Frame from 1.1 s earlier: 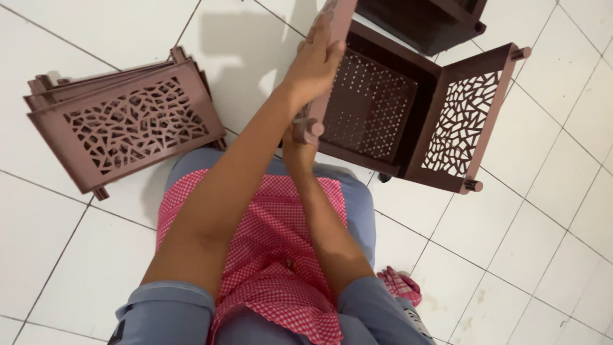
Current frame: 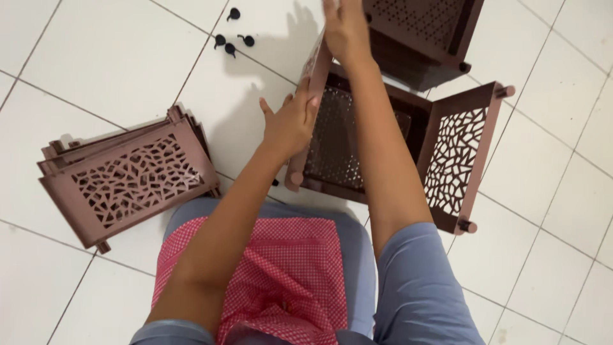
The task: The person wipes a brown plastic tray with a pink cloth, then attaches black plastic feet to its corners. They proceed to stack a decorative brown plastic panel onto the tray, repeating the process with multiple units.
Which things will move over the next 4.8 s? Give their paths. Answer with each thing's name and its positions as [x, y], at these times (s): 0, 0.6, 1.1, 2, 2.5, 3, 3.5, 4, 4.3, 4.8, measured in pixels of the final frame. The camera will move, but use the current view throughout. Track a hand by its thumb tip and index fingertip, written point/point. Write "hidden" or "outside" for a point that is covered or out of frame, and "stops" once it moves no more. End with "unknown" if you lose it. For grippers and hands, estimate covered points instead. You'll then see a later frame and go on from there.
brown lattice side panel: [311, 105] [308, 109] [317, 122] [358, 156] [353, 156] [340, 114] [320, 95] [318, 82] [314, 92] [310, 105]
brown tray with attached lattice panel: [374, 144] [374, 144] [387, 136] [416, 141] [413, 139] [405, 124] [375, 122] [363, 131] [353, 142] [353, 142]
brown perforated plastic tray: [420, 21] [420, 21] [420, 21] [420, 21] [420, 21] [420, 21] [420, 21] [420, 21] [420, 21] outside
left hand: [315, 100]/[305, 77] [312, 103]/[300, 79] [330, 117]/[317, 100] [329, 106]/[332, 90] [328, 109]/[325, 88] [381, 167]/[346, 124] [328, 121]/[316, 88] [319, 128]/[300, 87] [318, 142]/[302, 99] [344, 95]/[328, 47]
right hand: outside [322, 2]/[324, 22] [314, 41]/[332, 28] [353, 78]/[367, 63] [346, 67]/[359, 63] [378, 62]/[374, 56] [373, 131]/[369, 121] [369, 87]/[390, 67] [370, 61]/[396, 25] [380, 53]/[388, 31]

